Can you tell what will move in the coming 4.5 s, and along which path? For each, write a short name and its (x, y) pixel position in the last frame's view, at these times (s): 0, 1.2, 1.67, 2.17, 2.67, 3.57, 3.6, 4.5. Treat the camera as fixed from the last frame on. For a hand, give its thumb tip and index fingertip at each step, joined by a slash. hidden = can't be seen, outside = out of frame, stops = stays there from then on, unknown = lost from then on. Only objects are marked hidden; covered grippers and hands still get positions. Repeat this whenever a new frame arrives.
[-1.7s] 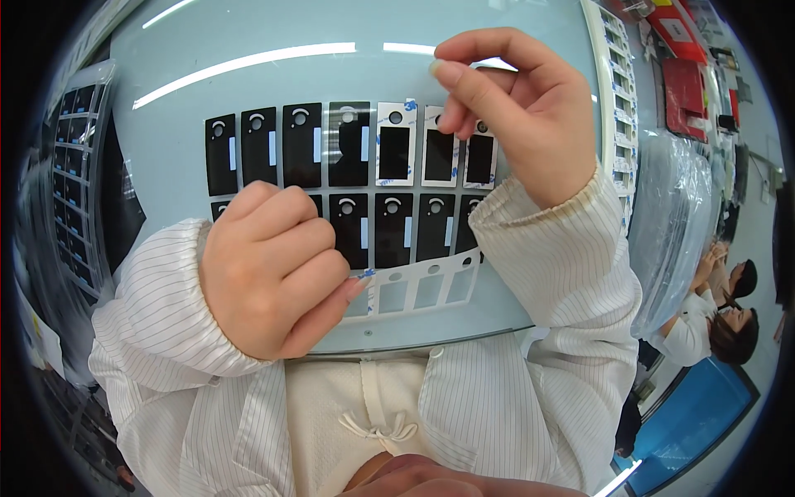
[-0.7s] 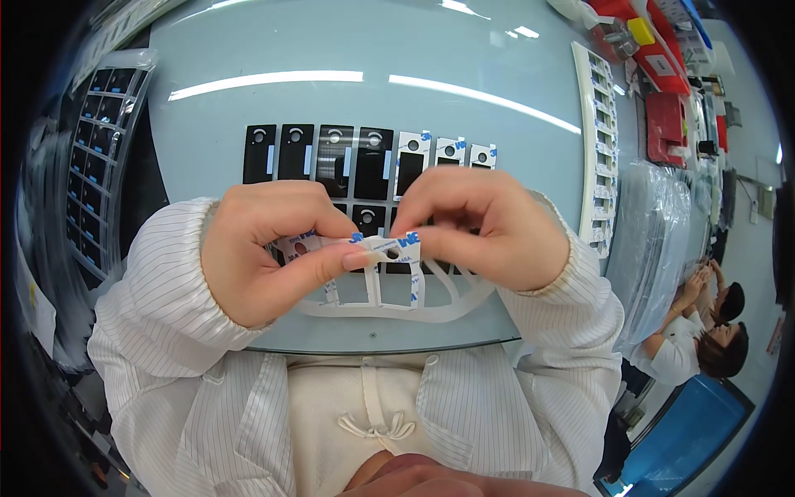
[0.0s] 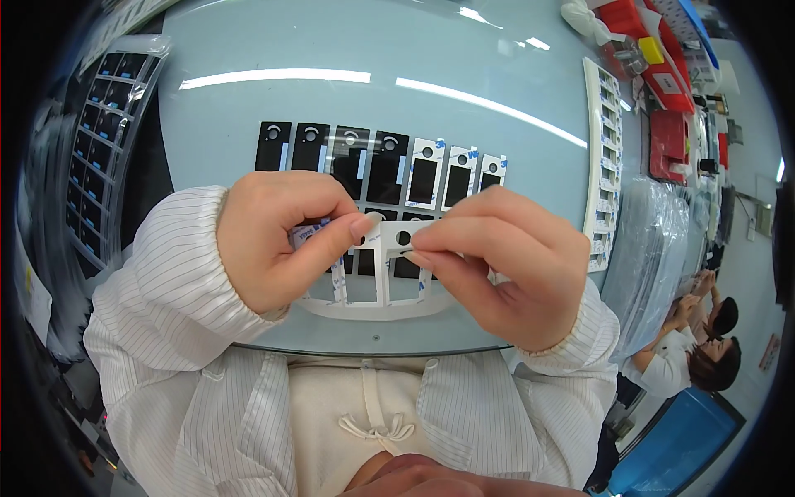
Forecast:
translucent sticker backing sheet: (376, 273) (372, 297) stops
white adhesive frame sticker: (407, 271) (387, 176) stops
left hand: (357, 232)/(342, 239) (315, 278)/(297, 269) (313, 277)/(297, 269) (313, 278)/(298, 269) stops
right hand: (432, 256)/(429, 243) (404, 156)/(408, 150) (404, 154)/(407, 144) (409, 148)/(409, 143) (409, 150)/(409, 144) (412, 156)/(410, 142) (411, 156)/(410, 142) (411, 145)/(410, 139)

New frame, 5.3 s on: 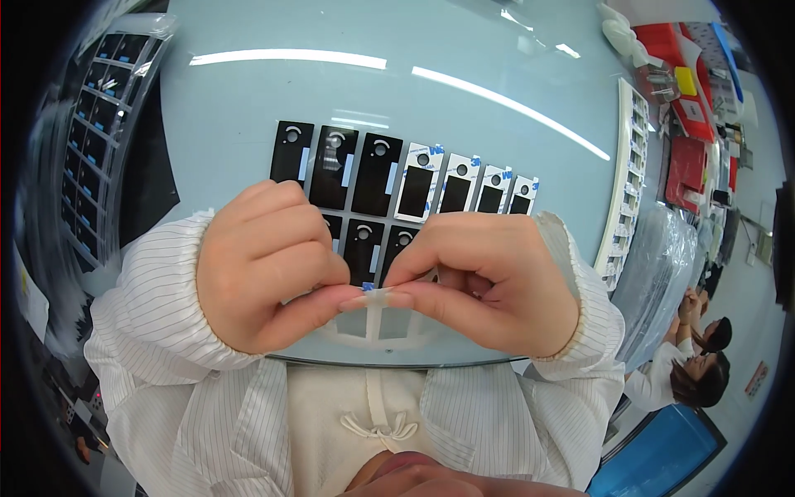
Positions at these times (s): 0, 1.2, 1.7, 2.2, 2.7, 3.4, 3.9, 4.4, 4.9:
translucent sticker backing sheet: (376, 317) (358, 318) (365, 316) (369, 322) (366, 311) stops
white adhesive frame sticker: (353, 316) (369, 318) (389, 379) (382, 173) (377, 182) stops
left hand: (334, 298)/(326, 276) (333, 296)/(318, 289) (317, 275)/(292, 279) (299, 296)/(285, 289) (294, 294)/(282, 283) (291, 293)/(277, 283) unknown
right hand: (410, 299)/(398, 276) (407, 297)/(405, 279) (437, 346)/(443, 338) (412, 142)/(408, 131) (405, 155)/(406, 146) (406, 151)/(404, 145) (406, 158)/(409, 148) unknown

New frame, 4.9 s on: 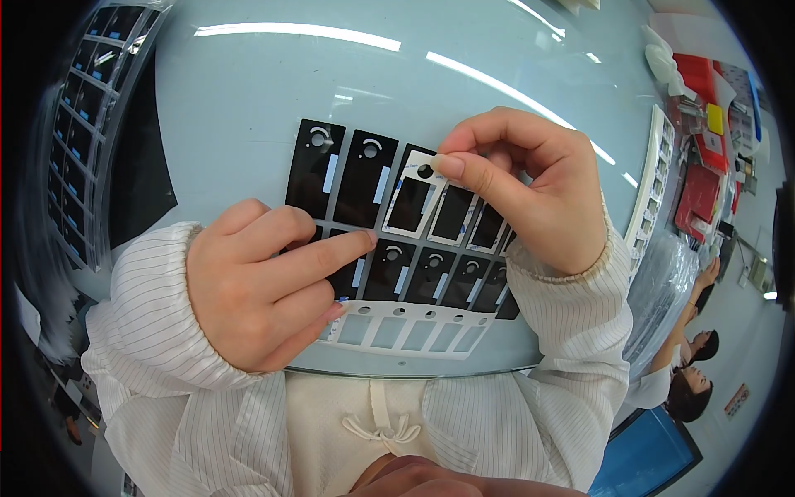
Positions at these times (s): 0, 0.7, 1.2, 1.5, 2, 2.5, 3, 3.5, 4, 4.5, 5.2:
translucent sticker backing sheet: (388, 328) (388, 327) (388, 326) (388, 327) (388, 327) (394, 327) (390, 339) (379, 321) (357, 314) (368, 342) (367, 328)
white adhesive frame sticker: hidden hidden hidden hidden hidden hidden (383, 343) (374, 324) (374, 340) (437, 177) (367, 185)
left hand: (308, 304)/(296, 297) (311, 301)/(300, 295) (311, 298)/(300, 292) (311, 300)/(302, 291) (311, 300)/(298, 293) (322, 313)/(310, 301) (331, 312)/(325, 283) (327, 308)/(321, 292) (325, 274)/(302, 275) (296, 302)/(278, 301) (285, 302)/(264, 295)
right hand: (447, 169)/(450, 156) (446, 167)/(447, 153) (448, 166)/(453, 154) (445, 160)/(452, 150) (449, 153)/(449, 145) (440, 277)/(424, 246) (443, 308)/(424, 299) (442, 276)/(422, 250) (414, 321)/(400, 321) (467, 152)/(464, 130) (401, 155)/(404, 143)

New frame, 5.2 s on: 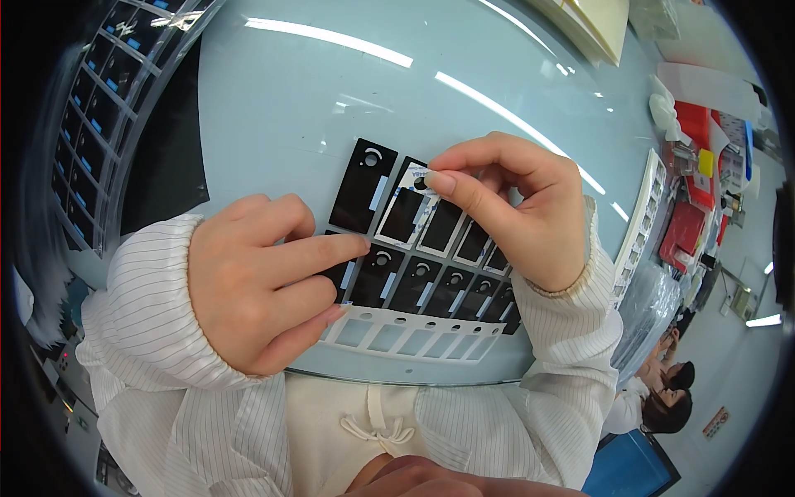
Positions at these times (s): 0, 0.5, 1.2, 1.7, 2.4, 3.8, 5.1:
translucent sticker backing sheet: (395, 337) (395, 335) (397, 334) (394, 332) (394, 331) (387, 339) (356, 343)
white adhesive frame sticker: hidden hidden hidden hidden hidden (348, 335) (367, 348)
left hand: (314, 309)/(298, 301) (305, 308)/(296, 302) (312, 308)/(297, 299) (303, 302)/(292, 299) (300, 302)/(292, 298) (326, 326)/(329, 301) (333, 296)/(313, 294)

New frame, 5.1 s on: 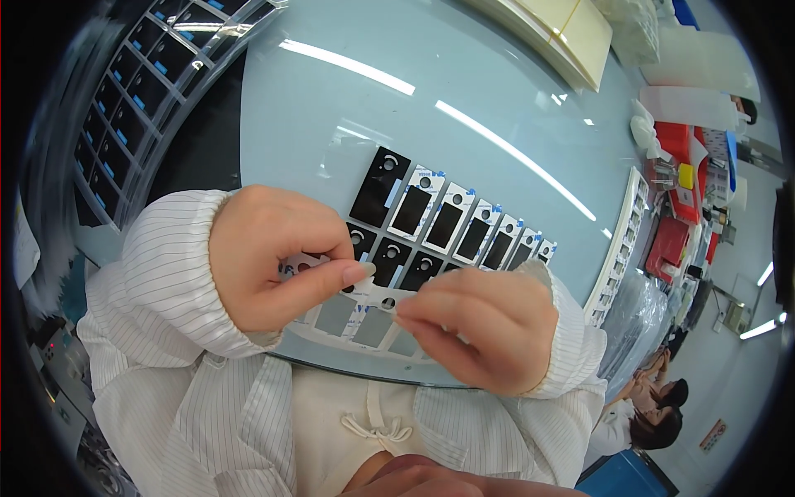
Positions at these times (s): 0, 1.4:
white adhesive frame sticker: (376, 326) (385, 192)
left hand: (349, 278)/(330, 277) (298, 284)/(287, 269)
right hand: (416, 316)/(411, 301) (421, 174)/(418, 163)

